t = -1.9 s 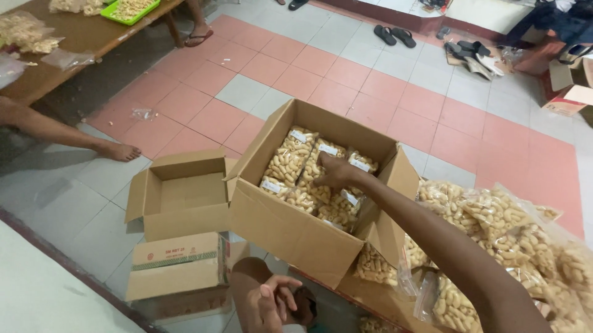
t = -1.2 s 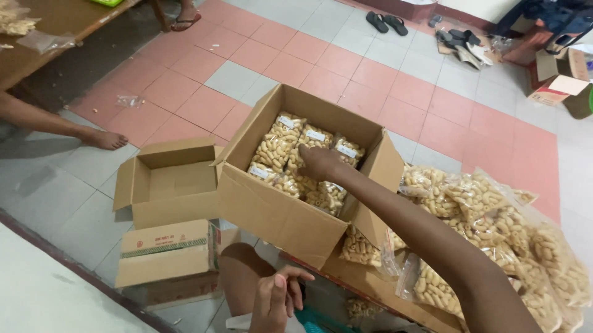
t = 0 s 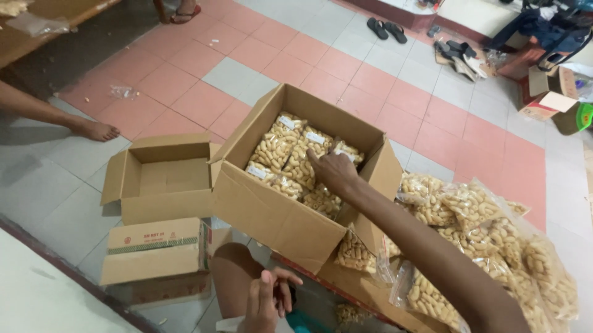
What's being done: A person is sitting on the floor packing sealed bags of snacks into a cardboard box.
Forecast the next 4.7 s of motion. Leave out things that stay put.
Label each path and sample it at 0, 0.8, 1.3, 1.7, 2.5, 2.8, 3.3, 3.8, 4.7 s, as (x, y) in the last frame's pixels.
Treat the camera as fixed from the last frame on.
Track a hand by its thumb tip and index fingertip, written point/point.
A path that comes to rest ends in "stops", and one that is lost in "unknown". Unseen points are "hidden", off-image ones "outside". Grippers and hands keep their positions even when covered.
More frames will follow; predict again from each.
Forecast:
clear zip bag of pale snacks with white label: (471, 204) (471, 204) (471, 204) (471, 204) (475, 205) (512, 257) outside (462, 301) outside
left hand: (267, 270)/(302, 285) (307, 280)/(335, 305) (325, 285)/(359, 309) (341, 293)/(374, 324) (338, 302)/(373, 330) (441, 300)/(436, 283) outside outside/(490, 311) outside
right hand: (333, 169)/(310, 148) (421, 199)/(423, 181) (412, 301)/(416, 286) (458, 305)/(459, 299) (525, 210)/(523, 204) (576, 278)/(550, 261) outside outside/(481, 318) outside

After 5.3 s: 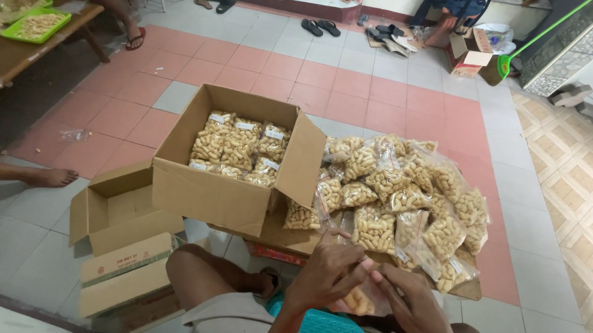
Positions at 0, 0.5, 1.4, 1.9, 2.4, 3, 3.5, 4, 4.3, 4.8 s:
clear zip bag of pale snacks with white label: (358, 296) (358, 297) (358, 292) (364, 280) (359, 285) (361, 286) (359, 290) (366, 290) (356, 285) (365, 282)
left hand: (369, 258)/(351, 274) (375, 258)/(351, 274) (367, 254)/(344, 271) (368, 253)/(361, 261) (368, 250)/(347, 266) (366, 256)/(357, 265) (361, 252)/(347, 267) (371, 255)/(354, 267) (361, 250)/(340, 266) (371, 256)/(359, 262)
right hand: (375, 275)/(378, 289) (370, 278)/(365, 264) (367, 269)/(364, 278) (369, 268)/(369, 265) (366, 266)/(367, 279) (365, 270)/(370, 265) (365, 270)/(376, 289) (375, 274)/(379, 277) (364, 270)/(359, 272) (378, 266)/(381, 284)

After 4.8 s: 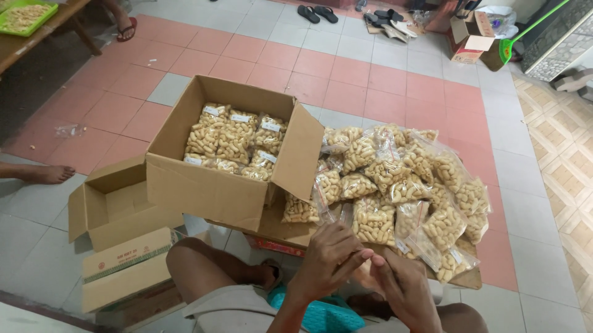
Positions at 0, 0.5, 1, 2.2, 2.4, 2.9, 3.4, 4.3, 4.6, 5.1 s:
clear zip bag of pale snacks with white label: (365, 277) (358, 284) (365, 287) (344, 306) (350, 311) (352, 316) (347, 310) (340, 298) (353, 296) (355, 303)
left hand: (370, 251)/(358, 257) (367, 248)/(350, 264) (371, 254)/(367, 259) (361, 279)/(360, 295) (363, 289)/(335, 283) (365, 291)/(358, 308) (359, 281)/(329, 287) (342, 269)/(312, 278) (350, 262)/(337, 270) (370, 293)/(377, 277)
right hand: (378, 260)/(381, 278) (362, 263)/(367, 275) (371, 263)/(372, 265) (360, 292)/(363, 304) (356, 290)/(353, 297) (358, 294)/(364, 308) (358, 295)/(367, 306) (360, 293)/(381, 311) (374, 291)/(384, 306) (378, 291)/(387, 309)

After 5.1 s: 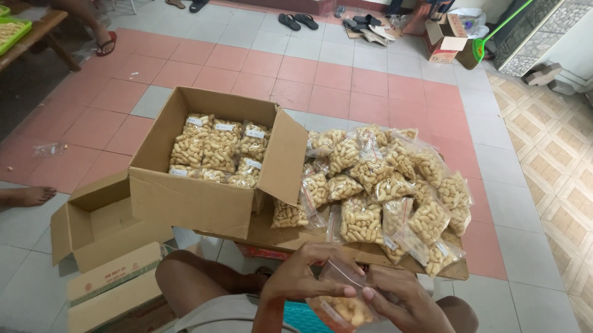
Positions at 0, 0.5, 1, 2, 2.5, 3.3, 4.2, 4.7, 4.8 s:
clear zip bag of pale snacks with white label: (342, 301) (350, 293) (350, 276) (332, 262) (343, 266) (349, 300) (360, 318) (372, 323) (370, 325)
left hand: (354, 289)/(360, 273) (362, 275)/(366, 274) (359, 256)/(355, 259) (326, 227)/(330, 234) (339, 234)/(318, 252) (358, 268)/(335, 278) (360, 279)/(340, 295) (379, 297)/(353, 299) (377, 298)/(352, 301)
right hand: (364, 287)/(374, 304) (364, 285)/(374, 298) (366, 275)/(381, 294) (349, 275)/(367, 293) (348, 289)/(361, 282) (351, 273)/(351, 289) (362, 299)/(384, 309) (362, 303)/(374, 312) (371, 303)/(372, 313)

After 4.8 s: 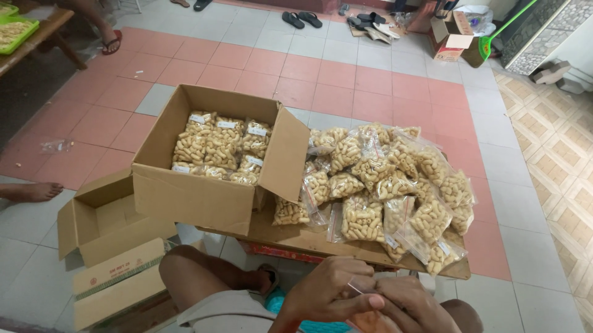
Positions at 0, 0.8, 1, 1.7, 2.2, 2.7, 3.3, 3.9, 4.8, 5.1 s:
clear zip bag of pale snacks with white label: (371, 321) hidden hidden (333, 322) (338, 312) (348, 306) (359, 268) (349, 260) (322, 248) (312, 241)
left hand: (378, 294)/(353, 298) (360, 308)/(342, 322) (361, 312)/(335, 325) (327, 300)/(309, 310) (336, 284)/(318, 299) (342, 278)/(344, 284) (360, 300)/(357, 245) (360, 289)/(339, 246) (325, 253)/(299, 249) (308, 240)/(294, 230)
right hand: (373, 300)/(373, 310) (362, 320)/(383, 326) (367, 321)/(389, 327) (361, 315)/(386, 322) (376, 311)/(377, 305) (348, 291)/(374, 293) (373, 246)/(387, 249) (338, 231)/(351, 242) (316, 226)/(313, 205) (320, 213)/(308, 202)

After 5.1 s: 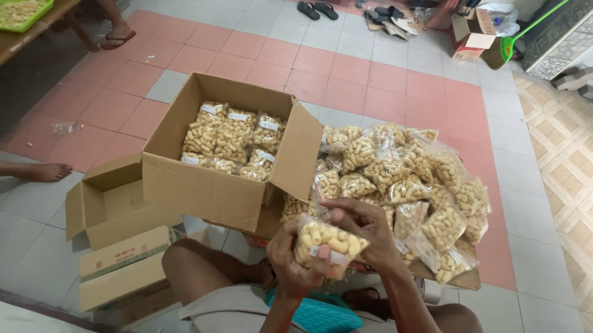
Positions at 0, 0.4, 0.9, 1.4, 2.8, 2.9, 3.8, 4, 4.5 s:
clear zip bag of pale snacks with white label: (327, 245) (327, 243) (340, 252) (360, 247) (358, 260) (363, 263) (355, 253) (353, 252) (355, 257)
left hand: (325, 245)/(309, 233) (324, 243)/(309, 231) (304, 263)/(317, 243) (342, 264)/(346, 227) (345, 259)/(340, 235) (346, 260)/(345, 242) (330, 242)/(341, 229) (326, 239)/(339, 229) (352, 264)/(340, 230)
right hand: (337, 216)/(324, 204) (355, 275)/(339, 226) (365, 273)/(351, 241) (395, 252)/(366, 237) (355, 262)/(365, 247) (360, 265)/(368, 251) (364, 263)/(382, 241) (365, 261)/(380, 240) (396, 288)/(363, 246)

